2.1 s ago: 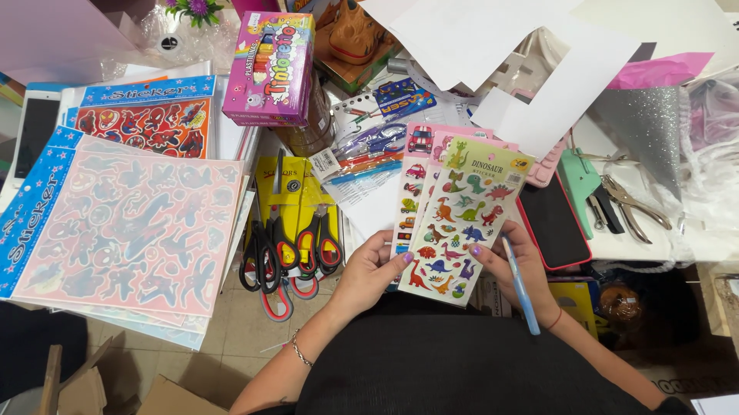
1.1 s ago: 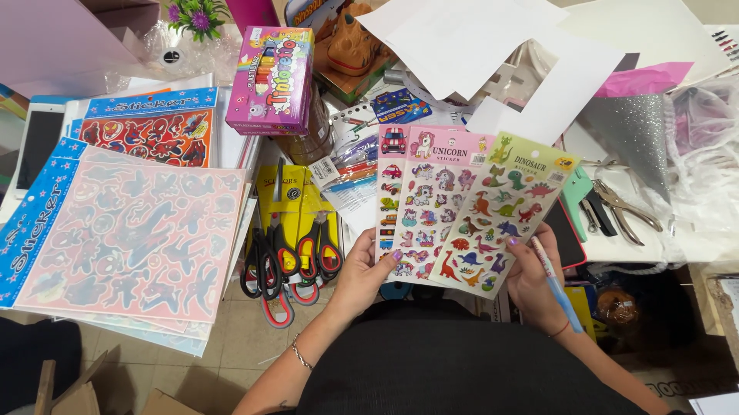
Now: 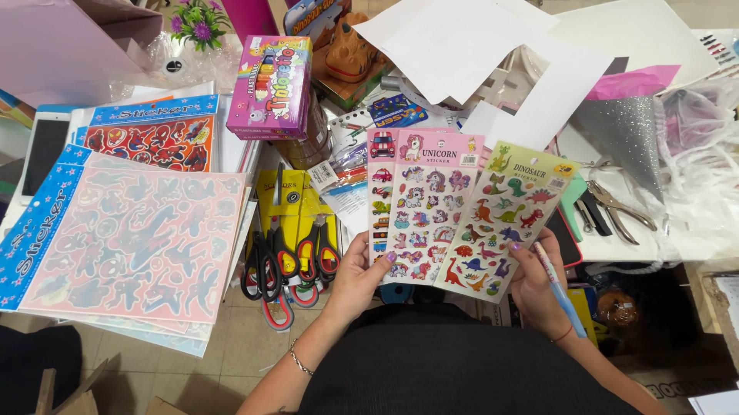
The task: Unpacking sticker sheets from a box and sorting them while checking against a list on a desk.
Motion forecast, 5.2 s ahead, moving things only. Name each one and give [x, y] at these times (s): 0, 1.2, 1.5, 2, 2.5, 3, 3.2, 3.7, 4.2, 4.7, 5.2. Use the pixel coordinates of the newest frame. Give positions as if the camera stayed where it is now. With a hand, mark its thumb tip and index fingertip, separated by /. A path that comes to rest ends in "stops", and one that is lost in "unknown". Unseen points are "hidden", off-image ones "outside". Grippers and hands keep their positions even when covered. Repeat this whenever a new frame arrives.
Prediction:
bunch of dinosaur, unicorn and car sticker sheets: [468, 212] [463, 212] [462, 213] [465, 215] [464, 216] [460, 219] [460, 220] [461, 217] [461, 228] [476, 213] [473, 211]
blue ballpoint pen: [560, 289] [563, 293] [561, 293] [557, 291] [554, 292] [548, 292] [547, 293] [552, 293] [543, 297] [566, 289] [568, 288]
left hand: [394, 254]/[387, 232] [391, 252]/[385, 231] [391, 253]/[384, 232] [397, 258]/[392, 235] [398, 259]/[392, 237] [398, 261]/[392, 238] [398, 263]/[392, 239] [398, 262]/[392, 238] [413, 272]/[407, 249] [401, 260]/[401, 241] [401, 255]/[400, 237]
right hand: [510, 240]/[526, 222] [515, 243]/[525, 227] [515, 243]/[524, 228] [508, 243]/[518, 228] [507, 244]/[515, 228] [497, 246]/[506, 227] [496, 247]/[505, 230] [503, 246]/[513, 231] [489, 258]/[505, 238] [514, 244]/[537, 221] [515, 244]/[538, 224]

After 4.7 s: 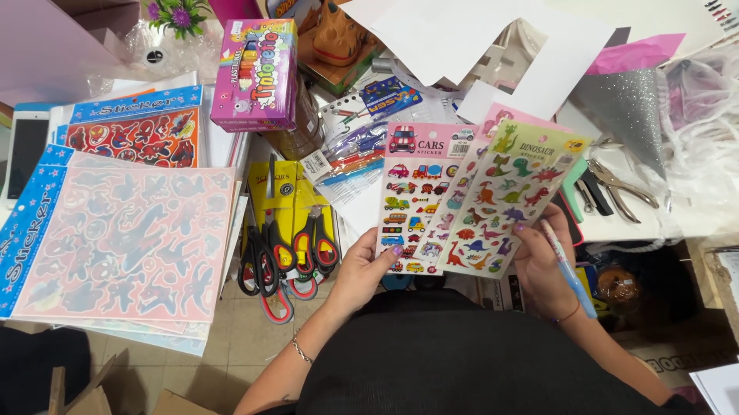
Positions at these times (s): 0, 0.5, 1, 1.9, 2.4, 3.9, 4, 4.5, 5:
bunch of dinosaur, unicorn and car sticker sheets: [475, 196] [471, 194] [471, 196] [464, 200] [457, 199] [567, 193] [585, 189] [626, 193] [635, 196]
blue ballpoint pen: [568, 270] [570, 268] [571, 271] [546, 274] [547, 274] [585, 342] [595, 345] [604, 370] [601, 382]
left hand: [400, 247]/[399, 227] [399, 242]/[397, 224] [397, 243]/[396, 225] [406, 250]/[403, 228] [400, 245]/[396, 226] [475, 232]/[466, 194] [484, 226]/[478, 191] [506, 213]/[506, 180] [510, 211]/[515, 172]
right hand: [514, 226]/[537, 202] [515, 227]/[539, 204] [516, 229]/[540, 206] [499, 229]/[515, 208] [499, 232]/[512, 215] [535, 273]/[544, 254] [548, 268]/[561, 246] [565, 300]/[581, 284] [552, 317]/[558, 293]

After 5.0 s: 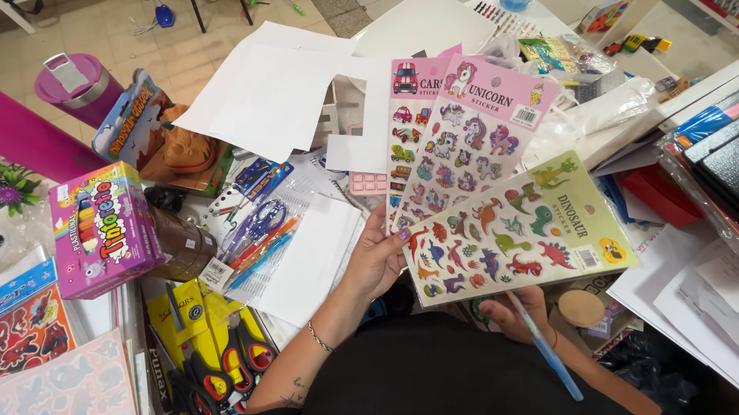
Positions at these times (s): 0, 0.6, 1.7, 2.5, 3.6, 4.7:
bunch of dinosaur, unicorn and car sticker sheets: [490, 179] [493, 174] [495, 176] [494, 181] [485, 213] [60, 244]
blue ballpoint pen: [544, 344] [548, 342] [554, 345] [554, 342] [532, 308] [221, 248]
left hand: [405, 235]/[395, 198] [407, 234]/[396, 196] [410, 234]/[399, 200] [409, 240]/[399, 206] [429, 280]/[438, 254] [67, 311]/[16, 310]
right hand: [483, 306]/[480, 282] [487, 297]/[483, 279] [500, 300]/[502, 266] [490, 294]/[495, 270] [492, 257]/[487, 242] [152, 260]/[168, 243]

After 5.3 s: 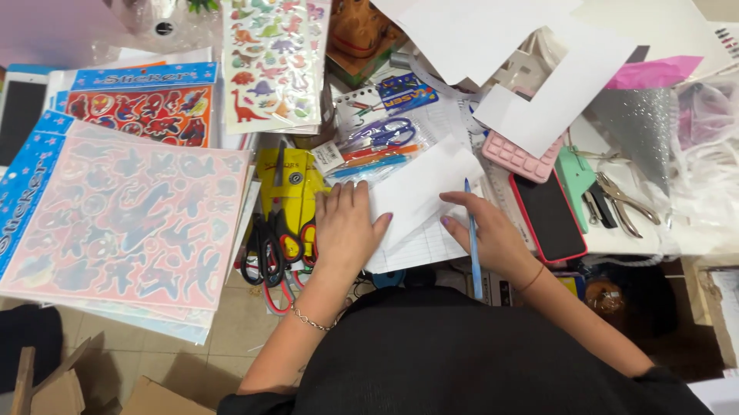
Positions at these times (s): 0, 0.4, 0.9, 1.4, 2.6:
blue ballpoint pen: [473, 239] [477, 241] [467, 246] [462, 249] [489, 255]
white paper sheet with printed list: [418, 193] [423, 192] [418, 193] [420, 195] [426, 209]
left hand: [389, 216]/[362, 182] [389, 219]/[370, 182] [388, 255]/[375, 210] [389, 261]/[378, 216] [421, 245]/[424, 226]
right hand: [441, 220]/[442, 195] [452, 217]/[449, 196] [453, 221]/[442, 201] [453, 222]/[444, 202] [465, 238]/[461, 214]

